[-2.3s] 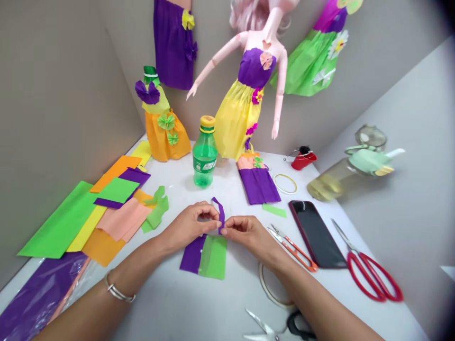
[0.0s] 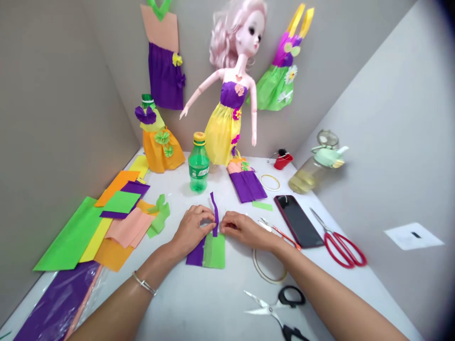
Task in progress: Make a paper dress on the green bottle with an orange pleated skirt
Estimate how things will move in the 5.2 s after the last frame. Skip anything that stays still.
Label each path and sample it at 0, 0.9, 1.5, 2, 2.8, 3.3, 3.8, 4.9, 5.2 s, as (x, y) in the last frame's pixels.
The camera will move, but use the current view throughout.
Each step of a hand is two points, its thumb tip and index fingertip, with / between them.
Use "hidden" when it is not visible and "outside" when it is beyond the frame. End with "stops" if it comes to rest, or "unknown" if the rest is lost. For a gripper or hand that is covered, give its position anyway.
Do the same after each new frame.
left hand: (215, 224)/(217, 225) (216, 222)/(217, 223) (216, 216)/(215, 216) (215, 211)/(213, 213) (208, 201)/(208, 200) (206, 199)/(206, 193) (203, 199)/(201, 194) (202, 204)/(202, 198) (201, 209)/(200, 202)
right hand: (222, 230)/(223, 234) (216, 232)/(223, 234) (215, 233)/(222, 233) (215, 234)/(222, 233) (215, 234)/(223, 234) (214, 234)/(222, 233) (215, 234)/(223, 234) (201, 208)/(203, 210) (201, 211)/(203, 214)

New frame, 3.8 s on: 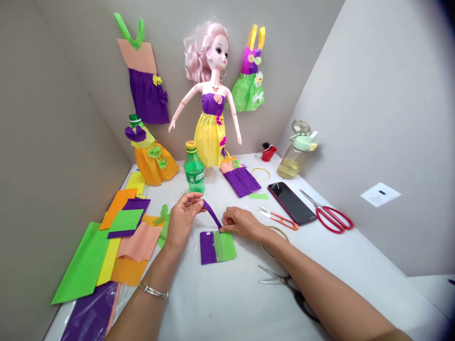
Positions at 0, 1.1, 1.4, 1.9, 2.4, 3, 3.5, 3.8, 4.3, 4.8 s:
left hand: (205, 200)/(202, 196) (205, 204)/(203, 200) (204, 210)/(202, 204) (208, 225)/(207, 220) (203, 237)/(207, 236) (204, 229)/(203, 232) (206, 229)/(204, 226) stops
right hand: (221, 231)/(228, 229) (204, 208)/(206, 210) (205, 210)/(207, 213) (208, 215)/(209, 217) (209, 216)/(210, 219) (211, 227)/(200, 214) (210, 229)/(201, 220) stops

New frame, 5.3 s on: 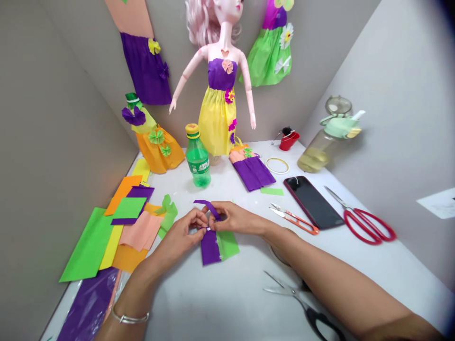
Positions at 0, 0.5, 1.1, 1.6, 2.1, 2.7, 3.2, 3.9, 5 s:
left hand: (206, 228)/(208, 225) (207, 228)/(207, 222) (205, 229)/(205, 236) (208, 229)/(207, 236) (208, 229)/(208, 235) (204, 230)/(207, 235) (191, 221)/(200, 217) (209, 234)/(203, 228) (204, 242)/(211, 230)

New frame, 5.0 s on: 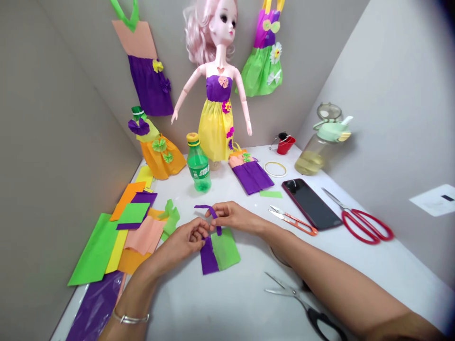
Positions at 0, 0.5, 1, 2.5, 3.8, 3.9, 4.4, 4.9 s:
narrow purple paper strip: (212, 211) (209, 216) (209, 219) (201, 224) (204, 221) (204, 221) (211, 216) (212, 216)
left hand: (206, 244)/(213, 233) (208, 242)/(210, 232) (209, 241)/(210, 233) (202, 229)/(204, 215) (204, 229)/(200, 236) (206, 228)/(202, 232) (210, 227)/(205, 230) (210, 229)/(205, 232)
right hand: (209, 223)/(205, 219) (212, 235)/(210, 228) (219, 237)/(212, 230) (209, 228)/(210, 231) (211, 220)/(210, 227) (211, 221)/(210, 226) (214, 233)/(210, 230) (215, 231)/(212, 230)

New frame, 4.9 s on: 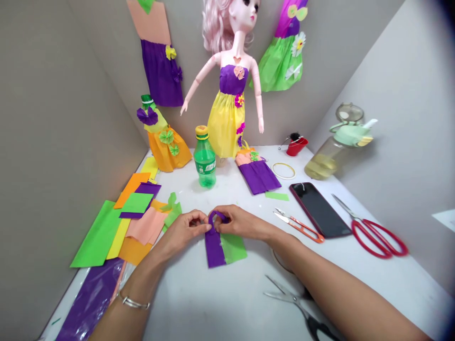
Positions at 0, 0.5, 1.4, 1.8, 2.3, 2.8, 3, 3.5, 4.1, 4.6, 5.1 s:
left hand: (212, 226)/(207, 228) (212, 225)/(208, 226) (213, 223)/(210, 226) (213, 224)/(210, 226) (211, 225)/(209, 227) (210, 228)/(208, 230) (210, 228)/(208, 230) (211, 227)/(207, 231) (208, 237)/(210, 238) (210, 235)/(211, 237) (207, 233)/(204, 236)
right hand: (217, 228)/(214, 227) (218, 228)/(211, 225) (217, 227)/(210, 224) (217, 227)/(209, 224) (215, 230)/(208, 223) (213, 232)/(208, 222) (214, 232)/(209, 223) (215, 233)/(208, 223) (215, 233)/(209, 223) (214, 234)/(208, 224) (215, 231)/(206, 217)

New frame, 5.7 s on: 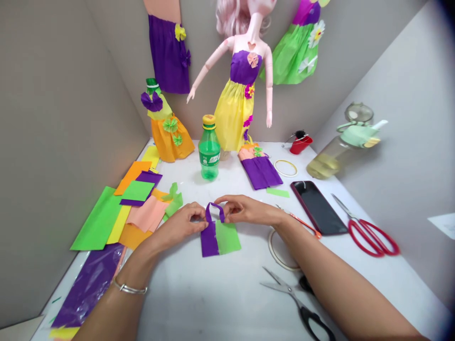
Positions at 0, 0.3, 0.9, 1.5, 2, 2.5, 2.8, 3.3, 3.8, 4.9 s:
thin roll of tape: (286, 248) (286, 248) (286, 248) (286, 248) (286, 248) (286, 248) (286, 248) (286, 248) (286, 248) (262, 231)
left hand: (208, 223)/(207, 226) (208, 224)/(207, 228) (210, 223)/(204, 229) (206, 225)/(203, 228) (206, 226)/(203, 228) (203, 227)/(203, 229) (195, 225)/(206, 223) (196, 194)/(188, 212) (194, 213)/(195, 215) (214, 204)/(214, 213)
right hand: (224, 222)/(212, 208) (224, 222)/(212, 209) (225, 223)/(213, 210) (226, 224)/(213, 212) (223, 225)/(212, 213) (225, 226)/(212, 214) (231, 209)/(220, 199) (282, 221)/(297, 238) (311, 273)/(296, 264) (271, 242)/(268, 243)

